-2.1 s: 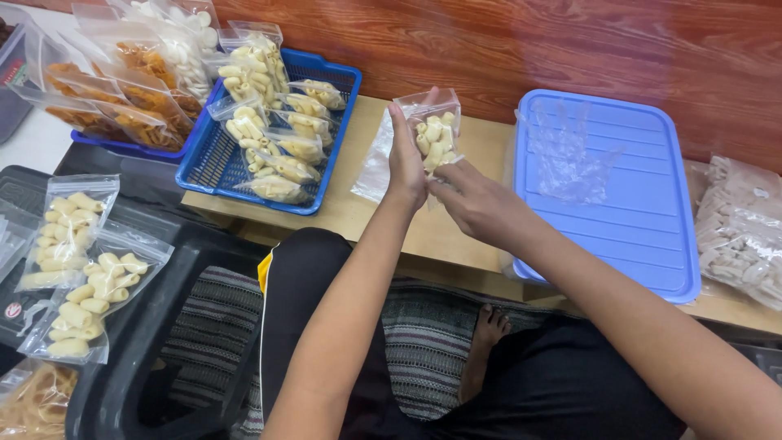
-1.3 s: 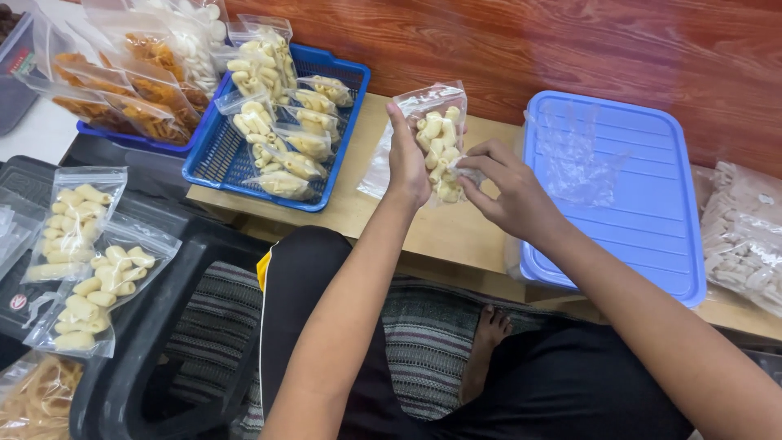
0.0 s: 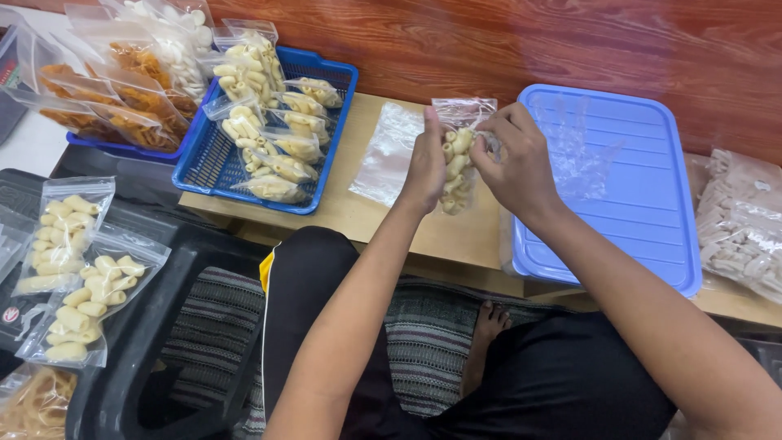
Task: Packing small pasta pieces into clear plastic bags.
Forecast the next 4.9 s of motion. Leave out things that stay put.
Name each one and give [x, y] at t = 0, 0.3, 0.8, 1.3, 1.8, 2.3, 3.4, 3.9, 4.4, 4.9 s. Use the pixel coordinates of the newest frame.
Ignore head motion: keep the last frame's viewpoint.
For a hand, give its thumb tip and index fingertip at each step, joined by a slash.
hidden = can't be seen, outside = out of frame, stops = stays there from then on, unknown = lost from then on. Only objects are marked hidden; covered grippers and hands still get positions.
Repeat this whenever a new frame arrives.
clear zip bag of pale pasta: [458, 156] [461, 163] [463, 162] [455, 166] [429, 154] [390, 138] [251, 144] [249, 158] [259, 176] hidden
crumpled white tissue: [486, 138] [490, 131] [494, 127] [473, 132] [480, 129] [431, 117] hidden hidden hidden hidden
clear zip bag of pale pasta: [241, 79] [241, 79] [241, 79] [241, 79] [241, 79] [241, 79] [241, 79] [241, 79] [233, 86] [218, 81]
left hand: [429, 112]/[472, 150] [438, 123]/[483, 156] [456, 112]/[500, 147] [441, 114]/[484, 141] [387, 93]/[446, 140] [326, 74]/[369, 61] [184, 116]/[159, 75] [200, 132]/[196, 140] [207, 127]/[197, 151] [199, 151]/[178, 155]
right hand: [480, 135]/[478, 130] [486, 130]/[483, 124] [491, 128]/[487, 120] [464, 136]/[462, 126] [489, 124]/[471, 114] [414, 72]/[411, 94] [201, 110]/[203, 115] [192, 98]/[204, 115] [245, 99]/[225, 87] [250, 89]/[242, 99]

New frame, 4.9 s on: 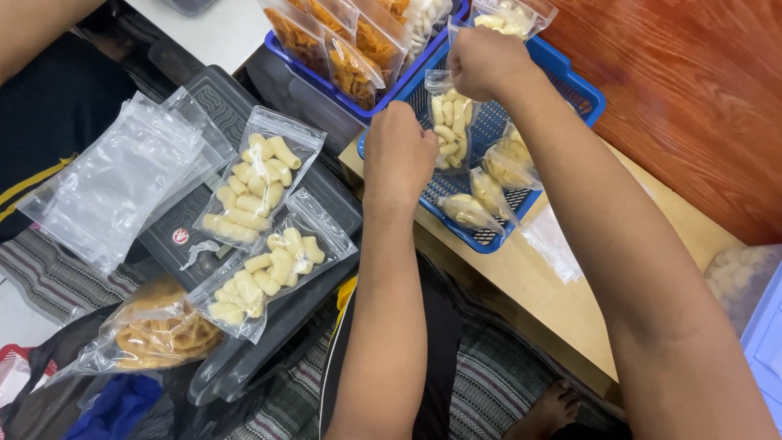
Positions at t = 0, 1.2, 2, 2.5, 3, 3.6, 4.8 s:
clear zip bag of pale pasta: [450, 123] [450, 123] [510, 54] [777, 198] outside [777, 298] [769, 301]
crumpled white tissue: hidden hidden [597, 25] outside outside outside outside
clear zip bag of pale pasta: [458, 51] [460, 63] [492, 92] [514, 113] stops
left hand: [418, 138]/[408, 144] [451, 116]/[427, 95] [517, 103]/[503, 45] outside outside outside outside
right hand: [481, 73]/[472, 83] [487, 79]/[480, 87] [550, 23]/[553, 29] outside outside outside outside

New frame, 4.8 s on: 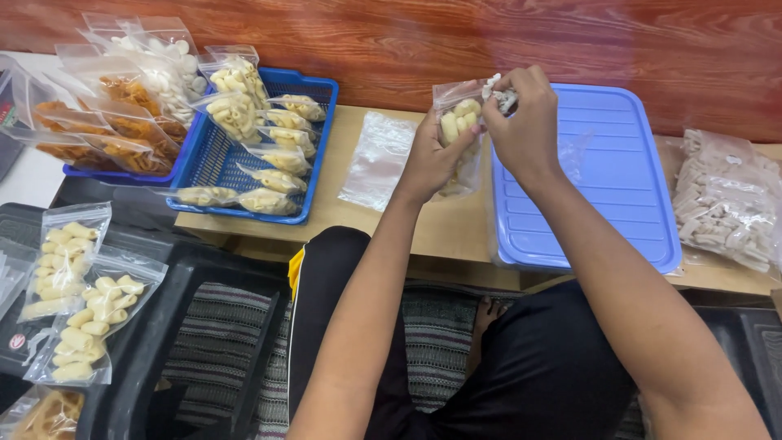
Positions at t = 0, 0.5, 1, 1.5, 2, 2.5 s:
clear zip bag of pale pasta: [458, 137] [457, 144] [451, 150] [448, 153] [449, 150] [455, 147]
crumpled white tissue: [501, 95] [472, 98] [453, 111] [442, 115] [462, 114] [485, 99]
left hand: [480, 127]/[471, 95] [475, 126]/[472, 104] [471, 126]/[465, 82] [469, 129]/[460, 81] [484, 152]/[455, 82] [489, 155]/[471, 89]
right hand: [492, 102]/[490, 98] [469, 105]/[463, 100] [456, 111]/[452, 103] [444, 119]/[444, 114] [458, 116]/[460, 112] [477, 101]/[476, 102]

